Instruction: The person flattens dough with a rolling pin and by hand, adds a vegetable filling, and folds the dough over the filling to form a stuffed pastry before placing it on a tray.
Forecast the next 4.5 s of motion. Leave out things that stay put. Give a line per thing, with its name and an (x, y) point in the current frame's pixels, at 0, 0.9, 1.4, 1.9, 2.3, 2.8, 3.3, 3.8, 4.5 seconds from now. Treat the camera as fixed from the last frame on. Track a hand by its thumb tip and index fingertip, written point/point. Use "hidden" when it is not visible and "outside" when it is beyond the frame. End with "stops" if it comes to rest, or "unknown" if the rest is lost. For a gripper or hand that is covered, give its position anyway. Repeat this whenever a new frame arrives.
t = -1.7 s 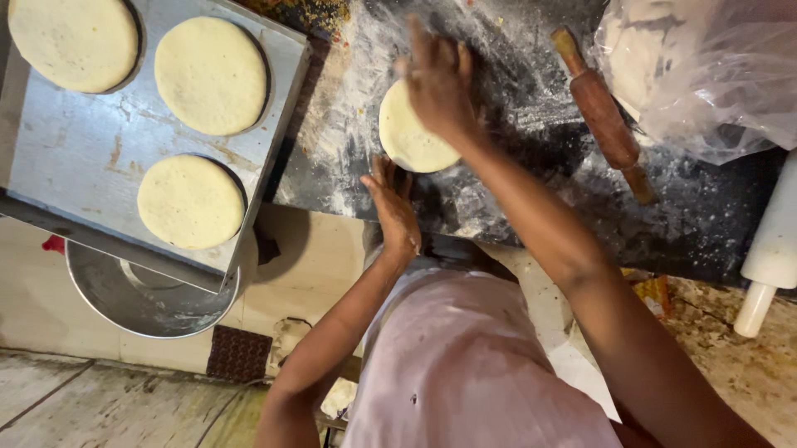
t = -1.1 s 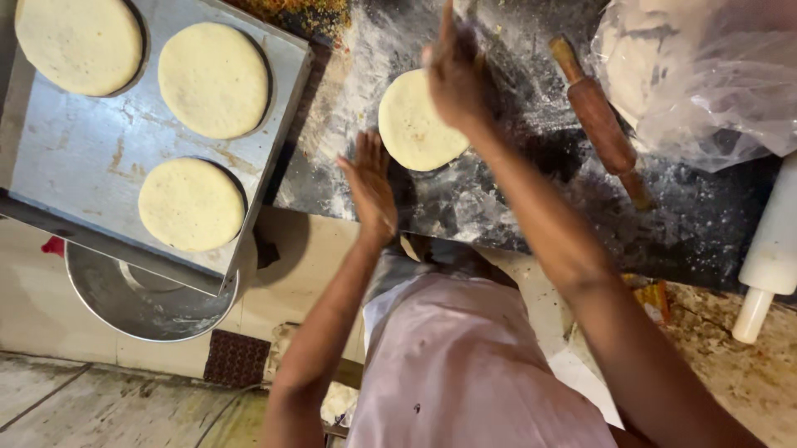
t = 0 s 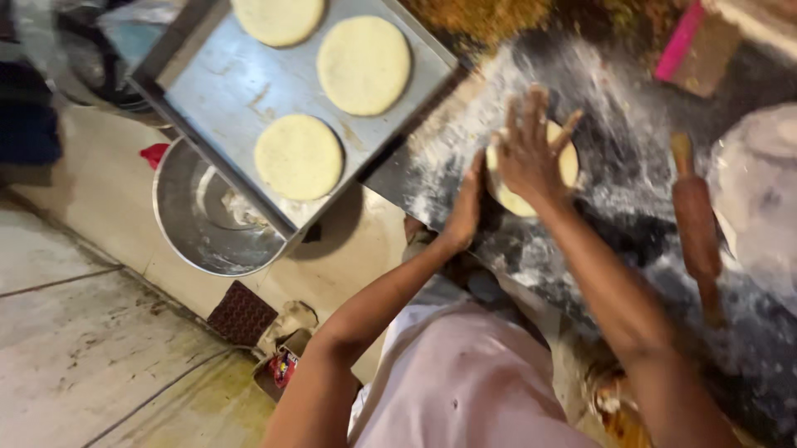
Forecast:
thick stuffed dough round: (533, 168) (541, 190) (550, 198) (541, 210) (535, 209) (543, 217) (550, 206) (551, 202) (555, 197)
left hand: (463, 174)/(476, 152) (505, 244)/(518, 196) (500, 212)/(500, 196) (461, 178)/(488, 177) (469, 197)/(482, 179) (468, 196)/(487, 175) (502, 228)/(504, 198) (521, 257)/(519, 215) (465, 171)/(495, 160)
right hand: (502, 126)/(528, 85) (553, 126)/(584, 93) (566, 124)/(580, 98) (566, 167)/(607, 141) (576, 191)/(594, 177) (547, 163)/(579, 131) (542, 158)/(564, 127) (513, 144)/(528, 111) (532, 156)/(562, 121)

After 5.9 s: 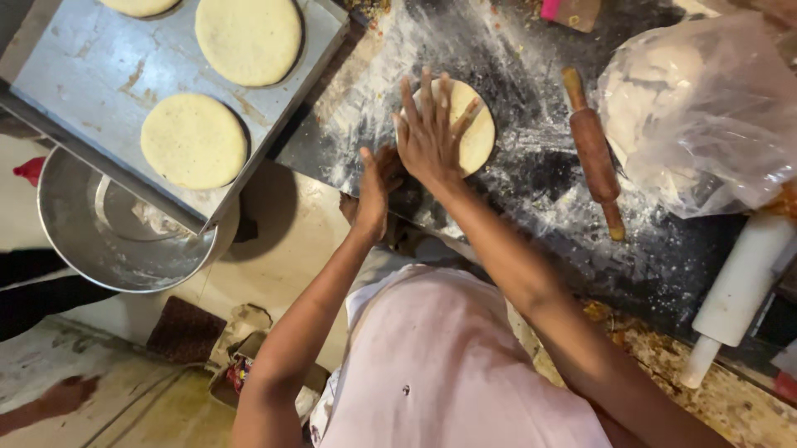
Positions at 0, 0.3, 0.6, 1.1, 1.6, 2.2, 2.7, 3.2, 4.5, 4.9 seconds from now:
thick stuffed dough round: (446, 128) (446, 133) (448, 135) (422, 134) (285, 185) (113, 67) (55, 226) stops
left hand: (364, 153)/(392, 146) (367, 162)/(392, 154) (355, 190)/(374, 177) (325, 199)/(315, 189) (200, 209)/(201, 191) outside (77, 128)/(8, 92) (378, 244)/(395, 213) (557, 195)/(584, 177) (627, 241)/(660, 222)
right hand: (405, 111)/(423, 73) (436, 72)/(460, 32) (466, 93)/(495, 60) (430, 132)/(425, 116) (233, 171)/(222, 152) (59, 46)/(51, 3) (164, 81)/(189, 49) (476, 240)/(466, 233) (750, 404)/(752, 408) (754, 356)/(748, 368)

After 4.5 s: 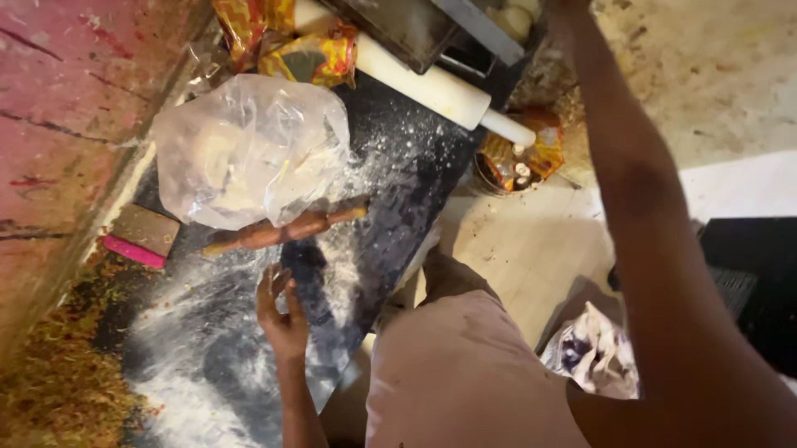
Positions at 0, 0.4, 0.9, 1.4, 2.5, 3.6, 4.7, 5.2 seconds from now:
wooden rolling pin: (284, 230) (284, 230) (340, 177) (355, 186) (288, 419) outside outside outside
plain yellow dough piece: hidden hidden hidden outside (278, 350) (230, 314) stops
pile of shredded vegetable filling: (56, 386) (56, 386) (56, 386) (56, 386) (56, 386) (115, 441) hidden hidden
left hand: (287, 283)/(266, 263) (326, 207)/(299, 187) (309, 199)/(284, 161) (341, 221)/(325, 210) outside outside outside outside
right hand: outside outside outside outside (294, 322)/(266, 315) outside unknown

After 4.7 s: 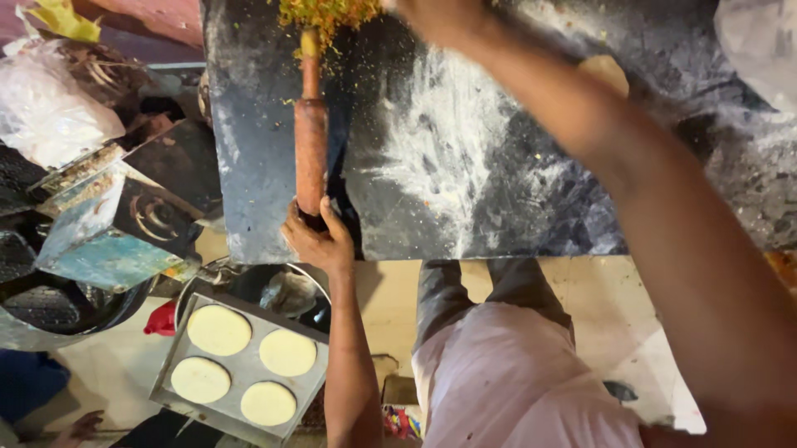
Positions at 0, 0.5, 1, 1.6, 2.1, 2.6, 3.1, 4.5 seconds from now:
wooden rolling pin: (310, 156) (311, 156) (355, 157) (363, 150) (369, 145) (385, 130) (483, 90) (439, 184)
plain yellow dough piece: (603, 78) (603, 78) (603, 78) (603, 78) (571, 60) (495, 131) (501, 148) (501, 148)
left hand: (324, 198)/(292, 200) (327, 196)/(296, 198) (346, 187)/(315, 181) outside (366, 160)/(326, 154) (376, 146)/(338, 128) (447, 107)/(414, 77) (243, 333)/(198, 339)

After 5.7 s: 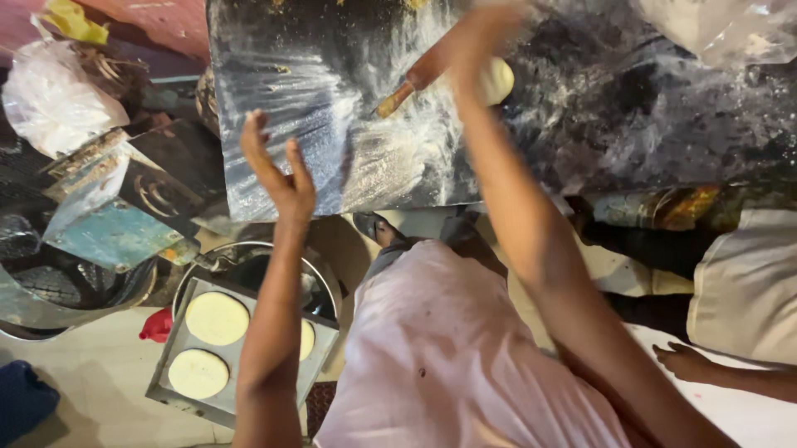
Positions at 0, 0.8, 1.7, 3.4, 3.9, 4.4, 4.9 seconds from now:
wooden rolling pin: (442, 59) (434, 45) (467, 72) (474, 105) (471, 149) (483, 167) (495, 90)
plain yellow dough piece: (493, 81) (493, 81) (493, 81) (493, 81) (493, 81) (474, 87) (492, 70)
left hand: (290, 138)/(250, 114) (424, 81)/(396, 63) (453, 49)/(411, 15) (454, 75)/(435, 55) (455, 164)/(431, 136) (460, 181)/(443, 150) (478, 101)/(447, 86)
right hand: outside (436, 23)/outside (518, 20)/(521, 2) (528, 62)/(532, 62) (520, 147)/(520, 131) (467, 65)/(467, 47) (548, 53)/(548, 43)

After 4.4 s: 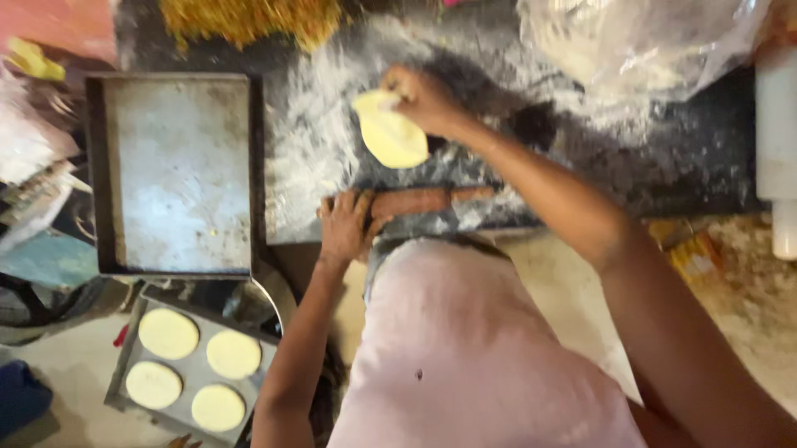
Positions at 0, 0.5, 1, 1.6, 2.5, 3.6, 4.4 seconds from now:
wooden rolling pin: (408, 202) (420, 127) (417, 103) (419, 210) (407, 97) (564, 66) (564, 66)
plain yellow dough piece: (391, 128) (410, 110) (410, 110) (390, 133) (402, 128) (414, 112) (333, 143)
left hand: (387, 216)/(369, 186) (397, 140)/(369, 123) (385, 101)/(352, 79) (388, 221)/(378, 190) (364, 77)/(345, 81) (394, 95)/(392, 84) (306, 193)/(316, 170)
right hand: (388, 104)/(388, 86) (466, 91)/(467, 81) unknown

